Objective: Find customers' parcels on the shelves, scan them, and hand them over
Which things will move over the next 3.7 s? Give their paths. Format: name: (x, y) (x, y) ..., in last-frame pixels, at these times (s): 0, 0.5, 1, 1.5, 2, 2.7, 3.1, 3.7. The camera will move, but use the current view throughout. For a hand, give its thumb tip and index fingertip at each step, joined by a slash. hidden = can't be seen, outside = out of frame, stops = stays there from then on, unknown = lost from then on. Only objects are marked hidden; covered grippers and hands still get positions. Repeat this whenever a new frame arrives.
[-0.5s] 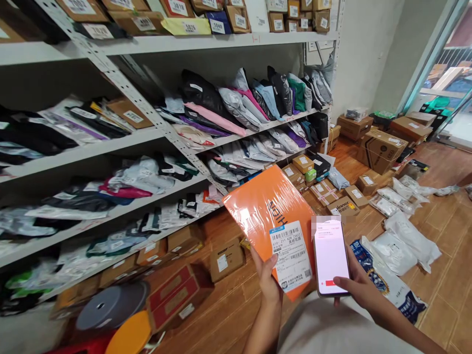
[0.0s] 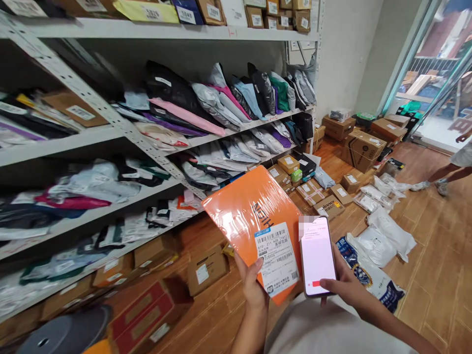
orange shrink-wrapped box: (251, 233) (256, 227) (261, 220) (257, 213) (251, 208) (247, 209) (298, 226) outside
smartphone with lit screen: (317, 256) (321, 252) (318, 249) (314, 245) (308, 242) (299, 242) (341, 260) outside
right hand: (319, 285)/(327, 232) (324, 283)/(331, 230) (319, 277)/(321, 230) (314, 271)/(321, 226) (307, 266)/(316, 223) (311, 245)/(302, 230) (347, 233)/(342, 243) outside

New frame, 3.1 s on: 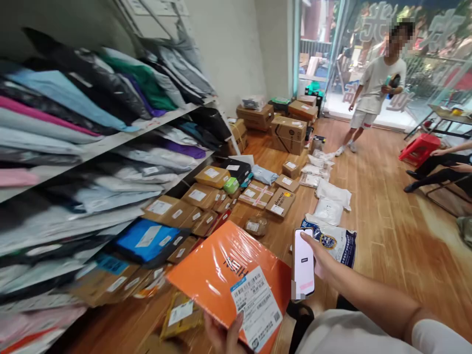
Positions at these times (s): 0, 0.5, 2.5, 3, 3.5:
orange shrink-wrapped box: (232, 280) (402, 241) (401, 99) (394, 92) (410, 71)
smartphone with lit screen: (304, 263) (433, 253) (446, 126) (428, 107) (420, 102)
left hand: (238, 306)/(212, 299) (368, 258)/(347, 250) (403, 100)/(402, 99) (398, 93)/(395, 99) (416, 98)/(415, 101)
right hand: (299, 234)/(299, 243) (442, 237)/(418, 234) (448, 119)/(445, 121) (431, 102)/(426, 106) (422, 97)/(417, 101)

